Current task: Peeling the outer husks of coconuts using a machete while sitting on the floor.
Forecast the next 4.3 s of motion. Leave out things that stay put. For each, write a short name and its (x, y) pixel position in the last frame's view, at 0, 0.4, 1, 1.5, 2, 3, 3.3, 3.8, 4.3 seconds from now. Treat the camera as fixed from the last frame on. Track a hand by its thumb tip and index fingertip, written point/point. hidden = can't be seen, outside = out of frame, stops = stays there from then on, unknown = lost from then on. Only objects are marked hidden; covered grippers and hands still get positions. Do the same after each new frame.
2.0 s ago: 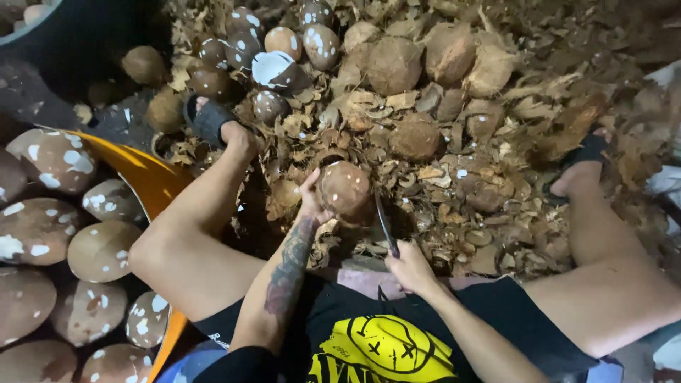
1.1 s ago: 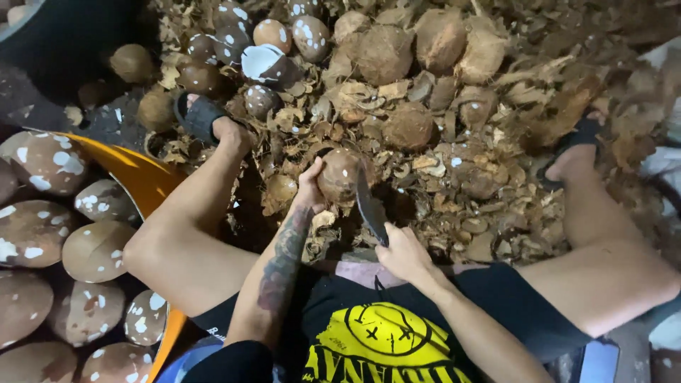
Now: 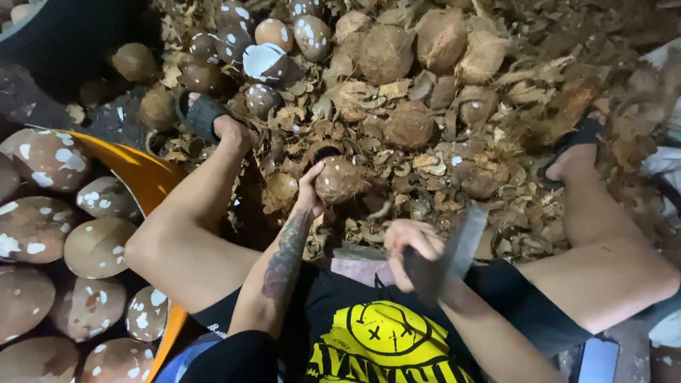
dark steel machete: (455, 255) (416, 194) (369, 212) (376, 209) (432, 250) (428, 183) (377, 206) (367, 204) (373, 210)
left hand: (319, 160)/(332, 162) (298, 150)/(330, 150) (340, 163)/(342, 153) (340, 165)/(340, 158) (328, 157)/(336, 159) (325, 156)/(341, 162) (334, 157)/(342, 165) (337, 160)/(348, 155) (331, 162)/(344, 164)
right hand: (385, 246)/(391, 249) (400, 233)/(400, 238) (374, 254)/(377, 256) (384, 243)/(389, 248) (386, 251)/(386, 255) (392, 241)/(400, 244) (382, 249)/(385, 254) (361, 256)/(365, 252) (381, 255)/(386, 253)

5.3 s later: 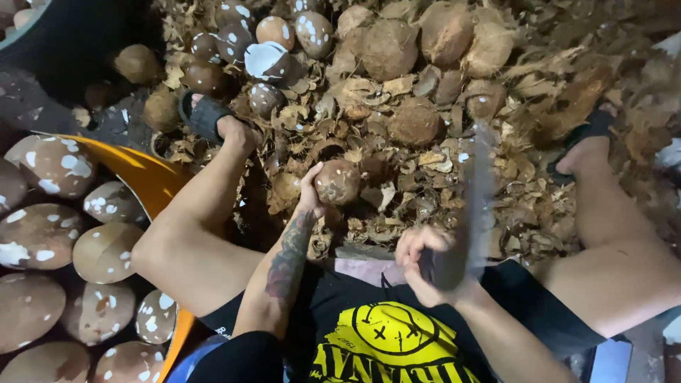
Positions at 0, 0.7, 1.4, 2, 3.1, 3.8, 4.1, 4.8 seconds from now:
dark steel machete: (473, 213) (479, 257) (470, 265) (481, 293) (381, 187) (385, 210) (437, 181) (492, 177)
right hand: (398, 257)/(410, 259) (396, 251)/(404, 259) (400, 256)/(404, 262) (394, 252)/(399, 245) (388, 240)/(390, 240) (386, 240)/(383, 245) (389, 240)/(397, 249) (400, 242)/(416, 248)

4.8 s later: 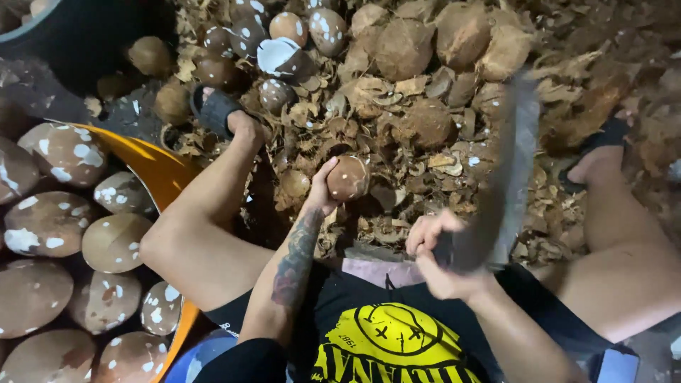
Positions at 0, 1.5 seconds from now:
dark steel machete: (504, 181) (405, 210)
right hand: (408, 243)/(424, 249) (412, 247)/(408, 241)

